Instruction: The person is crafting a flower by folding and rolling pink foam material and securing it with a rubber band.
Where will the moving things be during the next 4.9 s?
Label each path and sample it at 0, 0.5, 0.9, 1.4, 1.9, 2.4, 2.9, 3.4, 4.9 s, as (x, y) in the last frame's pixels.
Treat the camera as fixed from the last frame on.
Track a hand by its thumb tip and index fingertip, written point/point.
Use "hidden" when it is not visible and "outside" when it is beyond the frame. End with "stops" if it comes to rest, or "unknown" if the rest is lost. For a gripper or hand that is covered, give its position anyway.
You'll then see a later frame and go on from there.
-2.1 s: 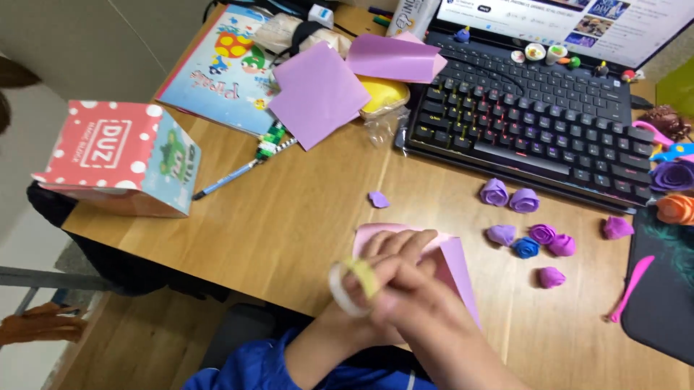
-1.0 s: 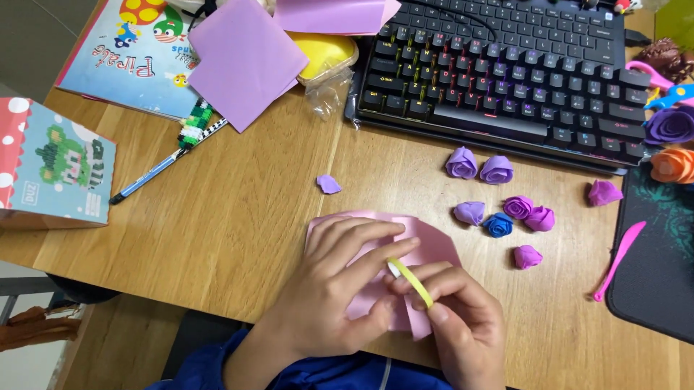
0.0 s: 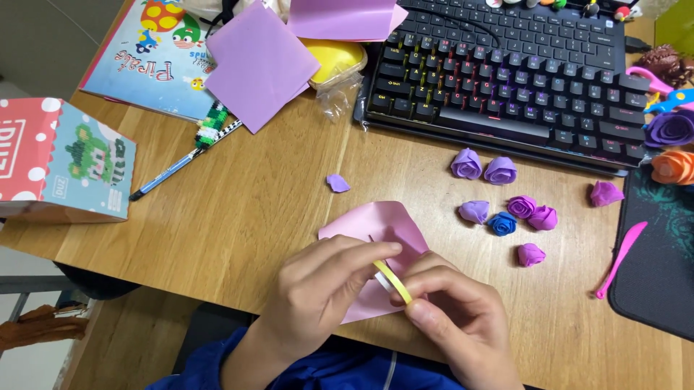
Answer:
thin yellow tape roll: (393, 283) (380, 286) (399, 273) (402, 263) (402, 263) (404, 268) (398, 249) (419, 231) (430, 240)
left hand: (375, 268)/(393, 248) (391, 284)/(420, 279) (375, 260)/(396, 237) (377, 244)/(406, 229) (382, 249)/(409, 230) (385, 253)/(413, 234) (405, 281)/(402, 278) (427, 267)/(433, 254) (436, 263)/(439, 250)
right hand: (411, 305)/(395, 298) (411, 302)/(408, 307) (421, 290)/(407, 293) (413, 273)/(407, 275) (416, 283)/(404, 276) (414, 279)/(408, 283) (416, 258)/(435, 230) (437, 243)/(427, 260) (436, 275)/(434, 265)

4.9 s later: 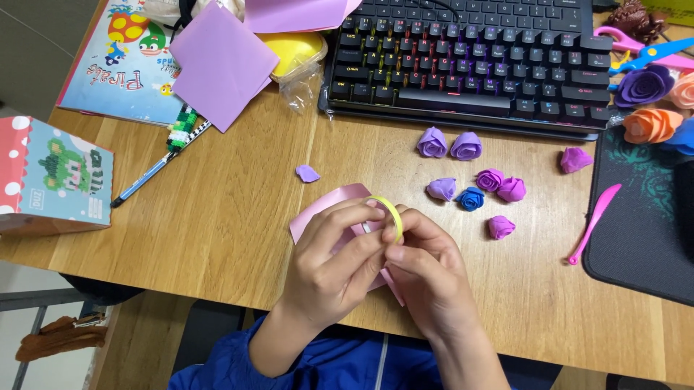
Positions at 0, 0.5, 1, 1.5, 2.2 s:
thin yellow tape roll: (383, 219) (379, 219) (398, 227) (395, 222) (394, 231)
left hand: (388, 241)/(393, 228) (389, 241)/(389, 230) (405, 254)/(405, 244) (403, 245)/(396, 241) (409, 257)/(404, 250)
right hand: (391, 252)/(389, 242) (407, 237)/(407, 229) (429, 240)/(430, 247) (443, 265)/(449, 276) (421, 247)/(426, 231)

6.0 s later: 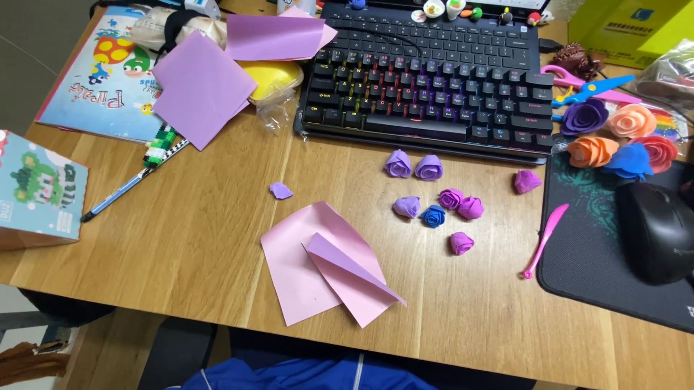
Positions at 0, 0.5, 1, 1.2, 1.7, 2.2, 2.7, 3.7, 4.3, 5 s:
thin yellow tape roll: hidden hidden (330, 288) (268, 129) (236, 148) stops
larger pink and lilac paper sheet: (304, 265) (304, 265) (304, 265) (304, 265) (304, 265) (304, 265) (316, 230) (304, 244) stops
smaller pink and lilac paper sheet: (354, 280) (354, 280) (354, 280) (354, 280) (354, 280) (344, 258) (345, 236) (345, 239) (353, 241) (359, 238)

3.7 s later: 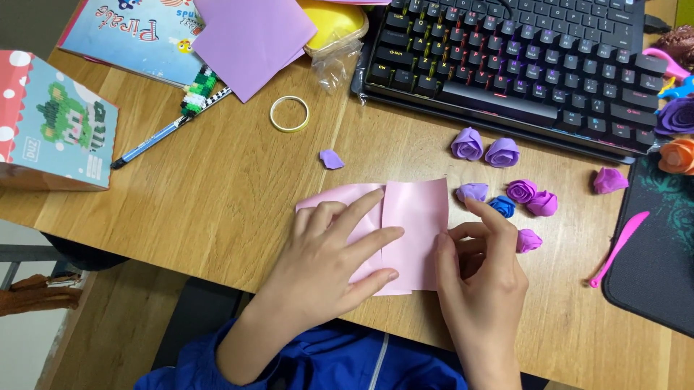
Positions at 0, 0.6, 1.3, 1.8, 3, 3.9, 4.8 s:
larger pink and lilac paper sheet: (352, 227) (366, 238) stops
smaller pink and lilac paper sheet: (415, 234) (420, 236) (427, 233) stops
left hand: (393, 273)/(400, 233) (405, 285)/(401, 202) (411, 276)/(410, 192) (398, 276)/(410, 196) (417, 281)/(412, 194) (412, 283)/(412, 194) (419, 288)/(415, 185)
right hand: (448, 239)/(470, 205) (456, 242)/(479, 208) (465, 238)/(497, 207) (383, 301)/(380, 313) (410, 227)/(409, 226) (420, 209)/(438, 209) (444, 248)/(474, 246)

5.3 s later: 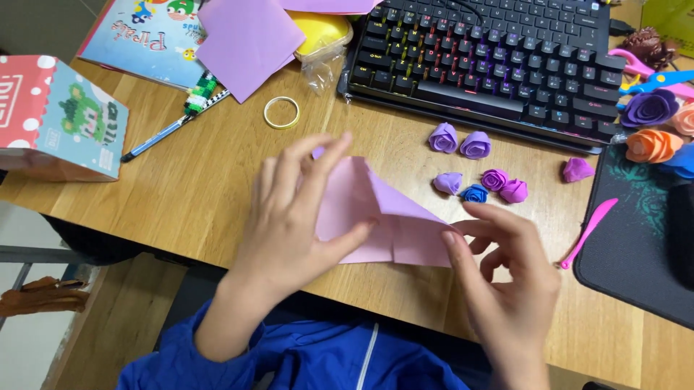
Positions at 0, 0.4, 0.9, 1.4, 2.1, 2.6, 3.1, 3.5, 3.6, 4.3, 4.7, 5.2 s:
larger pink and lilac paper sheet: (349, 214) (384, 303) (385, 299) (342, 304) (345, 277) (349, 273) (354, 243) (372, 240) (376, 239) (357, 217) (358, 214) (382, 199)
smaller pink and lilac paper sheet: (410, 222) (453, 255) (410, 236) (399, 242) (402, 229) (396, 212) (397, 214) (401, 200) (403, 201) (399, 200) (400, 200) (427, 211)
left hand: (369, 226)/(346, 136) (397, 247)/(392, 243) (371, 238)/(379, 203) (376, 254)/(371, 212) (327, 230)/(334, 199) (310, 271)/(323, 259) (338, 279)/(329, 272) (378, 234)/(354, 231) (380, 232)/(355, 229) (333, 229)/(299, 183) (380, 256)/(358, 202) (395, 235)/(390, 205)
right hand: (452, 234)/(472, 207) (485, 221)/(526, 182) (438, 232)/(437, 249) (417, 236)/(427, 235) (425, 232)/(454, 235) (394, 256)/(394, 235) (406, 280)/(390, 242) (400, 248)/(404, 231) (399, 254)/(412, 211) (387, 263)/(391, 234) (387, 260)/(387, 235) (407, 241)/(395, 250)

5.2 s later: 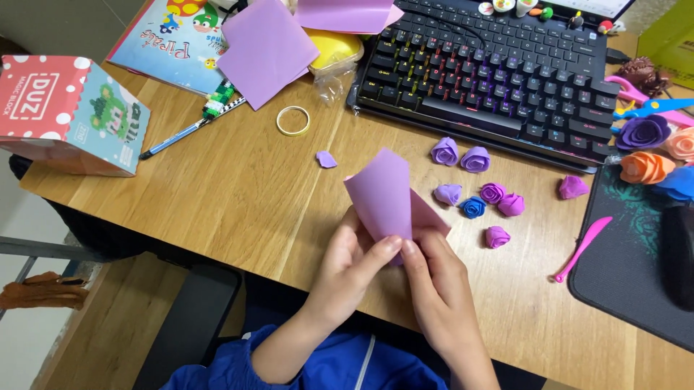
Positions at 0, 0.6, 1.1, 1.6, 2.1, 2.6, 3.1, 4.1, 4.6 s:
larger pink and lilac paper sheet: (385, 204) (410, 219) (418, 221) (429, 207) (422, 207) (425, 201) (431, 196) (438, 199) (447, 196)
smaller pink and lilac paper sheet: (427, 217) (454, 217) (455, 213) (476, 188) (456, 183) (459, 184) (468, 182) (477, 187) (486, 187)
left hand: (396, 238)/(392, 209) (401, 237)/(382, 203) (420, 256)/(391, 194) (419, 249)/(397, 178) (406, 229)/(410, 193) (401, 221)/(403, 182) (399, 222)/(402, 186) (403, 232)/(407, 199) (410, 231)/(406, 193)
right hand: (407, 244)/(395, 254) (418, 252)/(432, 255) (413, 255)/(423, 226) (448, 230)/(438, 206) (443, 234)/(441, 201) (434, 231)/(438, 202) (434, 230)/(446, 208) (423, 238)/(435, 215) (436, 231)/(449, 214)

